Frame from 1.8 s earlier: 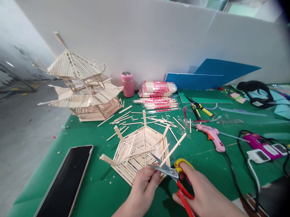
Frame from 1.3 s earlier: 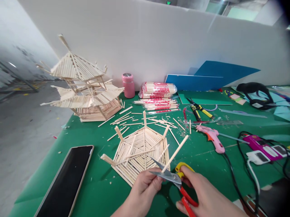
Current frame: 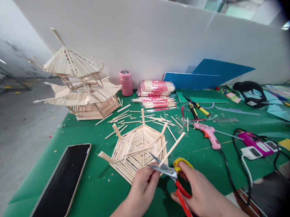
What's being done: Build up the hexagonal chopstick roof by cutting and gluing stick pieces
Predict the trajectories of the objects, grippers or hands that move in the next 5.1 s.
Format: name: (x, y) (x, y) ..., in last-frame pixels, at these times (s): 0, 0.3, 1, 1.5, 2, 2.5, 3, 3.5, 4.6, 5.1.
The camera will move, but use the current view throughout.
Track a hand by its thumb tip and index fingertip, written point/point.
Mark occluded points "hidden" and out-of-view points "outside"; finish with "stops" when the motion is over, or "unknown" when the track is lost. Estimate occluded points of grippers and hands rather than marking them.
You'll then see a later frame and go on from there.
scissors with red and yellow handles: (178, 177) (179, 177) (178, 176) (179, 179) (188, 170) (198, 154) (200, 152) stops
wooden chopstick piece: (170, 152) (171, 151) (170, 151) (170, 153) (144, 135) (172, 155) (160, 162) (160, 163) (189, 149) (187, 156)
left hand: (161, 171)/(168, 175) (162, 172)/(165, 182) (163, 170)/(166, 177) (161, 172)/(165, 181) (146, 156)/(151, 163) (159, 168)/(163, 171) (155, 170)/(158, 177) (154, 170)/(156, 178) (150, 141)/(151, 144) (149, 140)/(152, 141)
right hand: (176, 194)/(178, 179) (178, 198)/(180, 177) (177, 195)/(179, 176) (178, 198)/(179, 180) (187, 182)/(188, 166) (202, 161)/(202, 152) (167, 165)/(162, 162) (166, 165)/(161, 165) (189, 152)/(184, 152) (186, 157)/(180, 157)

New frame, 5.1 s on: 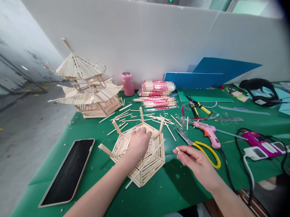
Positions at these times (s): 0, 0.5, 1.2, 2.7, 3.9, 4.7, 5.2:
wooden chopstick piece: (180, 152) (173, 149) (190, 140) (166, 167) (166, 166) (167, 169) (166, 170)
long wooden chopstick: (146, 163) (146, 163) (155, 159) (160, 179) (162, 178) (164, 178) (164, 185)
short wooden chopstick piece: (141, 133) (128, 143) stops
left hand: (147, 137)/(150, 138) (150, 158)/(154, 150) (149, 161)/(150, 168) (167, 177)/(170, 187) (167, 180)/(172, 192) (170, 170)/(173, 177) (171, 167)/(172, 174)
right hand: (179, 152)/(174, 153) (175, 149)/(171, 153) (183, 140)/(179, 133) (165, 155)/(156, 155) (164, 157)/(160, 165) (165, 155)/(164, 167) (162, 154)/(162, 165)

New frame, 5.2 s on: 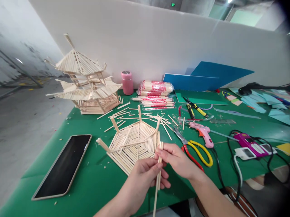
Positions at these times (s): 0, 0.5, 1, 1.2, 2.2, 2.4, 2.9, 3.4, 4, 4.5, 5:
scissors with red and yellow handles: (192, 148) (192, 148) (192, 148) (192, 148) (192, 148) (192, 148) (192, 148) (192, 148) (192, 148) (191, 152) (202, 162)
wooden chopstick piece: (160, 165) (163, 155) (161, 163) (162, 176) (153, 176) (153, 167) (155, 170) (156, 165) (149, 166) (145, 168) (139, 165)
long wooden chopstick: (158, 180) (159, 175) (159, 175) (162, 186) (156, 157) (158, 147) (159, 151) (163, 153) (157, 148) (151, 150) (144, 143)
left hand: (165, 163)/(166, 169) (158, 154)/(164, 160) (154, 170)/(165, 162) (157, 174)/(166, 167) (164, 165)/(164, 172) (163, 153)/(164, 163) (165, 156)/(166, 165) (163, 160)/(164, 172) (160, 152)/(161, 164) (155, 150)/(157, 158) (148, 143)/(150, 145)
right hand: (157, 150)/(157, 161) (160, 137)/(160, 147) (157, 143)/(158, 151) (153, 150)/(150, 156) (156, 152)/(154, 160) (157, 146)/(156, 154) (158, 150)/(155, 156) (159, 156)/(157, 166) (182, 154)/(181, 146) (200, 153)/(198, 152) (210, 165)/(200, 157)

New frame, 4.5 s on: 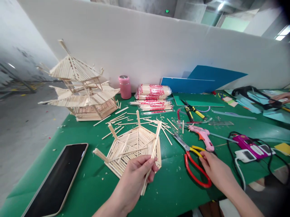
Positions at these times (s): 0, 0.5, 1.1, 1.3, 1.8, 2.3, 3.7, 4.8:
scissors with red and yellow handles: (193, 157) (205, 168) (176, 167) (176, 170) (176, 176) (178, 179) stops
wooden chopstick piece: (147, 178) (140, 175) (139, 172) (141, 176) (141, 177) (143, 179) (148, 171) (149, 167)
long wooden chopstick: (152, 158) (145, 150) (146, 151) (150, 156) (152, 158) (155, 160) (161, 161) (162, 158)
left hand: (156, 158)/(159, 167) (149, 150)/(152, 153) (149, 155)/(151, 169) (152, 159)/(153, 174) (156, 161)/(155, 178) (159, 163)/(157, 181) (158, 165)/(154, 182) (155, 163)/(160, 167)
right hand: (202, 157)/(200, 155) (213, 170)/(202, 162) (178, 189)/(176, 161) (177, 191)/(174, 163) (181, 192)/(174, 168) (180, 190)/(173, 185) (175, 201)/(169, 179) (171, 191)/(168, 187)

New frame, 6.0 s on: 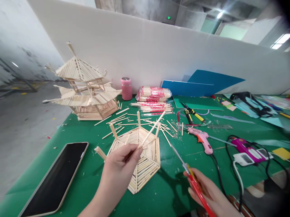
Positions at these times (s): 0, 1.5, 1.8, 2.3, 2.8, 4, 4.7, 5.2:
scissors with red and yellow handles: (190, 176) (195, 166) stops
wooden chopstick piece: (131, 157) (140, 177) (141, 162) (150, 183) (140, 176) (167, 172) (154, 160) (152, 161)
long wooden chopstick: (143, 143) (148, 171) (148, 156) (155, 187) (143, 176) (170, 175) (157, 165) (155, 162)
short wooden chopstick piece: (126, 142) (126, 142) (126, 142) (126, 142) (126, 142) (125, 150) (151, 164) (150, 161)
left hand: (143, 152)/(144, 157) (150, 174)/(139, 188) (151, 158)/(146, 172) (155, 185)/(151, 200) (149, 156)/(152, 159) (132, 154)/(135, 154) (156, 160)/(158, 167) (154, 158)/(155, 165)
right hand: (190, 186)/(185, 170) (157, 170)/(152, 168) (156, 157)/(152, 154) (167, 187)/(171, 195) (173, 132)/(170, 126) (169, 166)/(166, 171) (157, 157)/(158, 166) (153, 153)/(153, 161)

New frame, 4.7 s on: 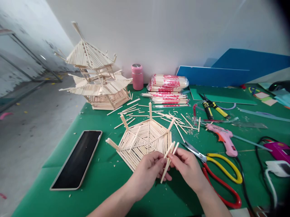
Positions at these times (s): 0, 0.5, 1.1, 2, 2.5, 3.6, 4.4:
wooden chopstick piece: (167, 158) (164, 158) (165, 151) (149, 152) (157, 146) (153, 148) (154, 143)
long wooden chopstick: (169, 163) (167, 159) (168, 152) (147, 159) (154, 147) (142, 140) (163, 166)
short wooden chopstick piece: (163, 162) (162, 159) (163, 151) (151, 151) (159, 146) (150, 147) (151, 143)
left hand: (169, 158)/(170, 165) (167, 155)/(167, 162) (164, 156)/(169, 166) (149, 143)/(153, 147) (156, 148)/(160, 155) (145, 141)/(148, 145) (165, 157)/(162, 167)
right hand: (170, 154)/(170, 163) (165, 149)/(165, 157) (165, 148)/(166, 155) (157, 146)/(165, 155) (160, 139)/(161, 148) (154, 143)/(156, 146) (164, 146)/(162, 155)

